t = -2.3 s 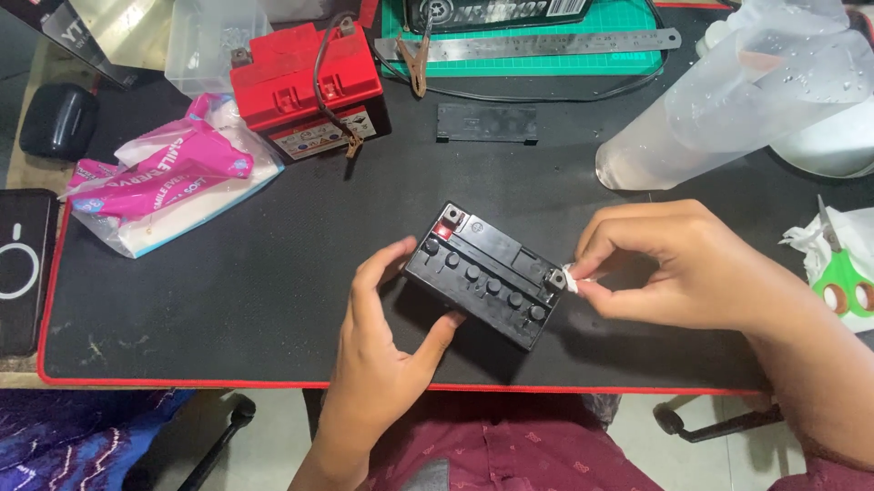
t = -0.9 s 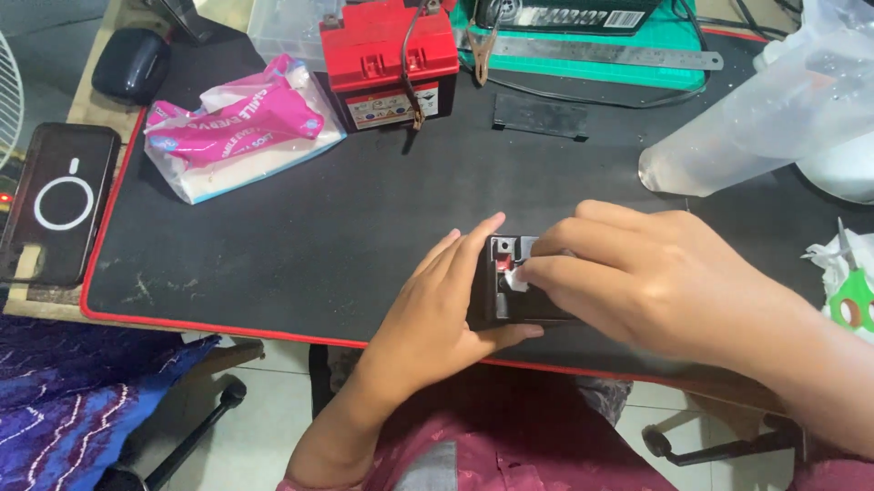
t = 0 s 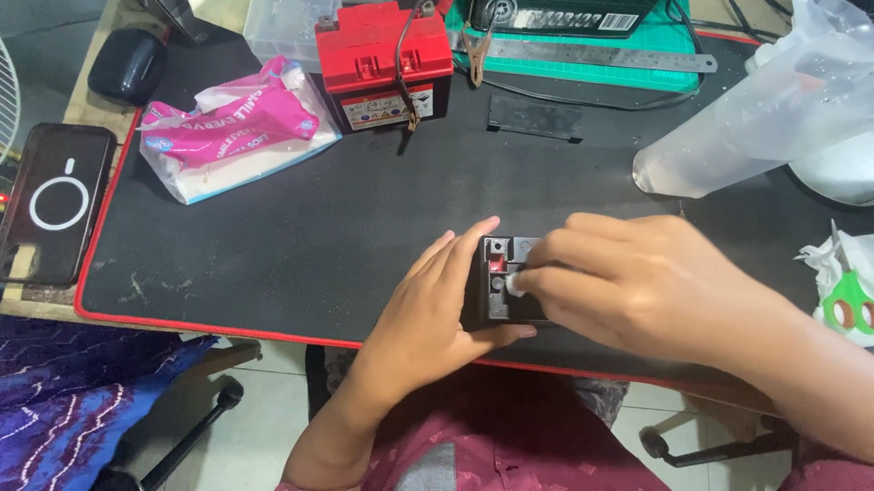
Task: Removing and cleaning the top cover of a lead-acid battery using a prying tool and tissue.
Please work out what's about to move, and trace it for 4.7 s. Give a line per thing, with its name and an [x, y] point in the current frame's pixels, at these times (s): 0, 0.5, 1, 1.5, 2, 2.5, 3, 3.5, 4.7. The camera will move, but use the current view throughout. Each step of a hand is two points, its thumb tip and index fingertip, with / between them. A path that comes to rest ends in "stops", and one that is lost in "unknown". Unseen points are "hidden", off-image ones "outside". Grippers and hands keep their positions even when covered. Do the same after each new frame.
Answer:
black lead-acid battery: [519, 285] [523, 285] [519, 284] [517, 281] [520, 284] [518, 285] [545, 277] [546, 277] [518, 286]
small white tissue wad: [513, 284] [535, 274] [519, 284] [511, 279] [509, 283] [511, 280] [512, 286] [508, 283] [520, 283]
right hand: [538, 283]/[530, 273] [556, 269]/[549, 268] [542, 273]/[545, 282] [544, 301]/[538, 293] [553, 304]/[521, 283] [527, 286]/[534, 283] [544, 310]/[554, 325] [554, 307]/[556, 335] [544, 267]/[558, 268]

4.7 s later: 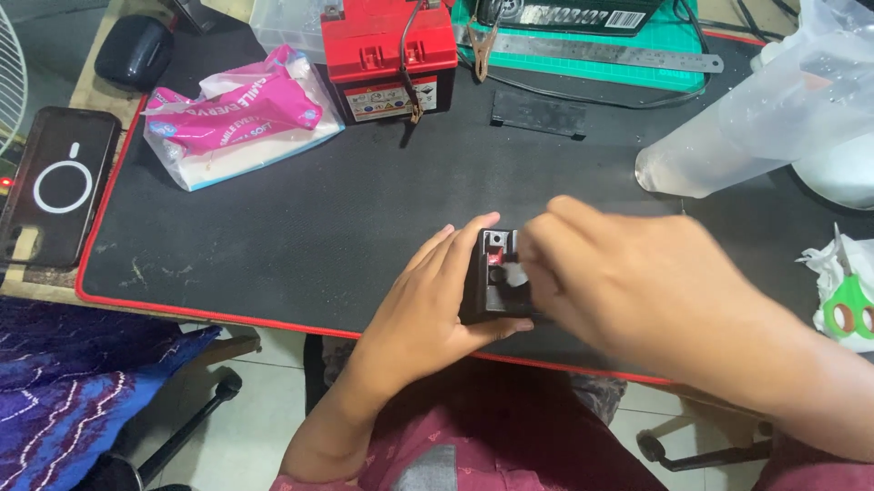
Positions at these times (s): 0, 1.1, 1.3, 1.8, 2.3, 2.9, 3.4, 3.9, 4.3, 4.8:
black lead-acid battery: [513, 277] [537, 276] [547, 277] [548, 275] [547, 273] [549, 270] [554, 272] [550, 270] [554, 282] [544, 276]
small white tissue wad: [515, 273] [603, 246] [619, 241] hidden hidden [611, 231] [625, 245] [607, 351] [591, 412] [573, 412]
left hand: [531, 332]/[495, 217] [535, 331]/[497, 216] [536, 333]/[491, 230] [537, 332]/[493, 234] [535, 330]/[493, 234] [535, 331]/[492, 231] [529, 316]/[476, 218] [495, 277]/[501, 229] [500, 267]/[506, 250] [480, 250]/[475, 230]
right hand: [540, 257]/[554, 258] [585, 258]/[618, 282] [621, 236]/[640, 237] [599, 240]/[600, 243] [600, 224]/[597, 238] [631, 237]/[613, 242] [628, 248]/[632, 251] [615, 359]/[609, 356] [602, 420]/[588, 406] [586, 422]/[578, 409]

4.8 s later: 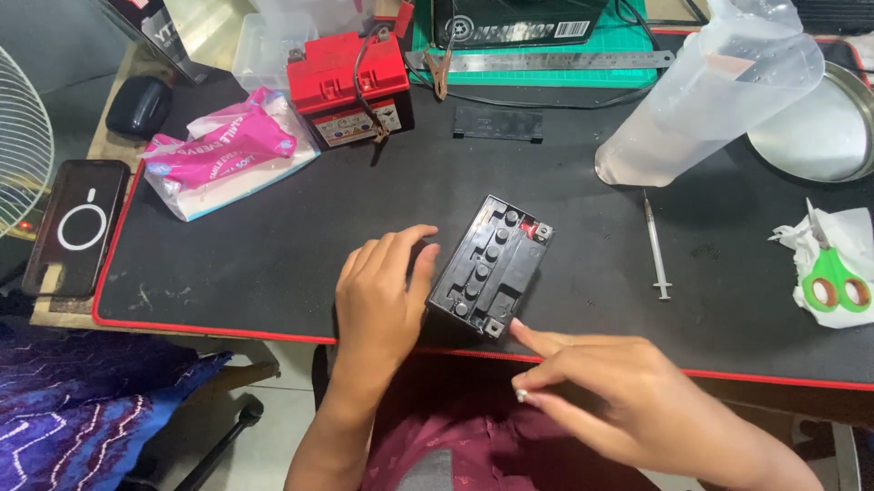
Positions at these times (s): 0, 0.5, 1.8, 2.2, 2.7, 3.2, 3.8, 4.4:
small white tissue wad: [522, 394] [568, 232] [528, 227] [526, 225] [543, 224] [526, 241] [503, 263] [480, 278]
left hand: [435, 252]/[431, 234] [520, 356]/[424, 240] [521, 349]/[433, 254] [522, 350]/[432, 254] [496, 360]/[439, 245] [498, 352]/[452, 244] [493, 340]/[458, 250] [491, 342]/[453, 252]
right hand: [534, 402]/[527, 391] [581, 231]/[574, 232] [551, 239]/[553, 243] [528, 233]/[540, 227] [552, 222]/[542, 223] [565, 233]/[558, 232] [522, 263]/[513, 257] [491, 281]/[494, 277]

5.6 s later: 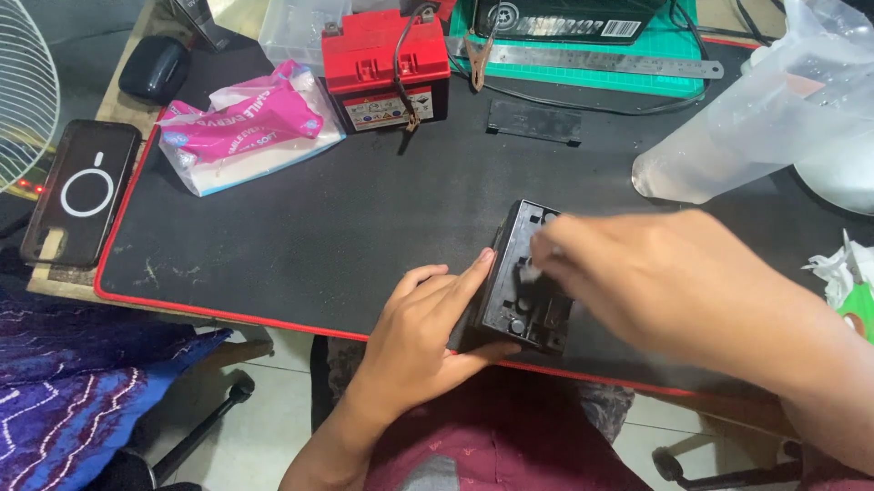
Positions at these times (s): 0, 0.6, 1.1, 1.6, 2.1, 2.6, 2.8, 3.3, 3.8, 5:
small white tissue wad: [530, 271] [515, 242] [493, 321] [525, 213] [574, 218] [623, 223] hidden hidden hidden hidden
right hand: [556, 269]/[567, 267] [538, 246]/[534, 241] [517, 333]/[528, 328] [539, 214]/[540, 209] [628, 219]/[624, 212] [642, 223]/[651, 222] [598, 219]/[606, 212] [588, 232]/[586, 228] [575, 227]/[599, 235] [545, 220]/[567, 220]

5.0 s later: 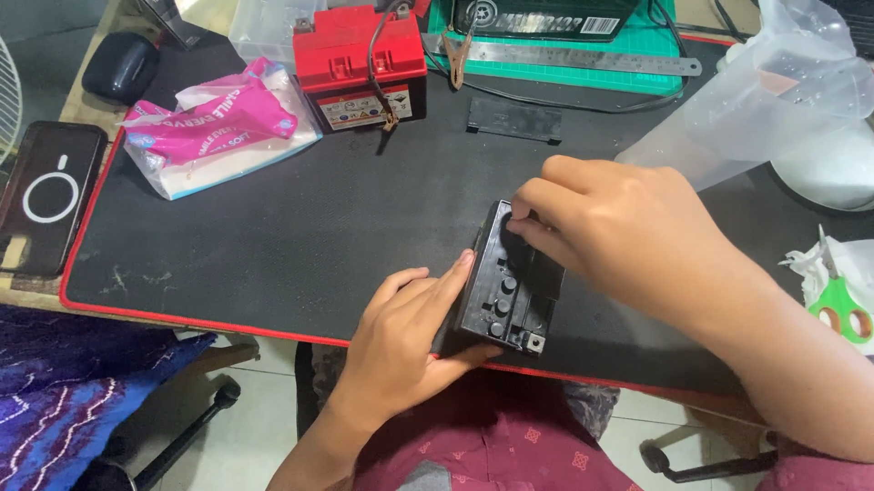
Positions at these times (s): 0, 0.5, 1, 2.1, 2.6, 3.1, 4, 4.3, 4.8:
black lead-acid battery: [512, 280] [515, 279] [521, 273] [524, 274] [521, 272] [545, 275] [521, 268] stops
left hand: [501, 350]/[467, 258] [506, 347]/[468, 261] [517, 343]/[462, 255] [509, 344]/[465, 258] [491, 394]/[470, 282] [578, 406]/[478, 278] [468, 337]/[447, 218] [421, 212]/[428, 163] [445, 156]/[492, 110]
right hand: [523, 218]/[545, 218] [536, 226]/[559, 226] [557, 246]/[521, 233] unknown

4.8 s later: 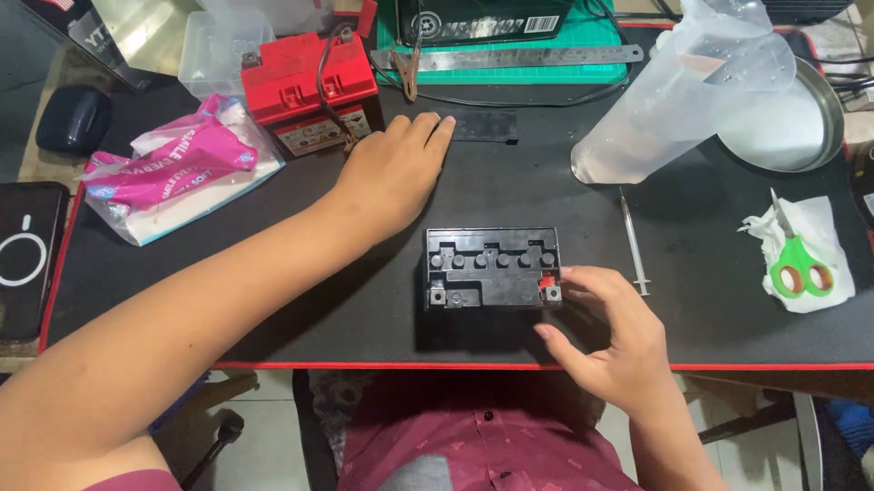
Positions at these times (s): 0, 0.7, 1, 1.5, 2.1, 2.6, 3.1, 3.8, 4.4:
flat black battery cover: [479, 127] [502, 144] [485, 185] [468, 200] stops
steel ruler: [512, 59] [512, 59] [512, 59] [512, 59] [512, 57] [516, 56] [530, 47] [541, 73] [563, 125]
left hand: [408, 168]/[448, 119] [447, 166]/[472, 166] [433, 168]/[456, 170] [423, 174]/[431, 173] [448, 65]/[469, 59] [473, 62]/[484, 46] [481, 52]/[502, 49] unknown
right hand: [543, 324]/[564, 278] [555, 316]/[567, 274] [556, 314]/[573, 267] [551, 313]/[564, 273] [559, 309]/[565, 277] [559, 310]/[565, 285] [558, 311]/[562, 290] [567, 316]/[567, 294] [714, 260]/[708, 228]

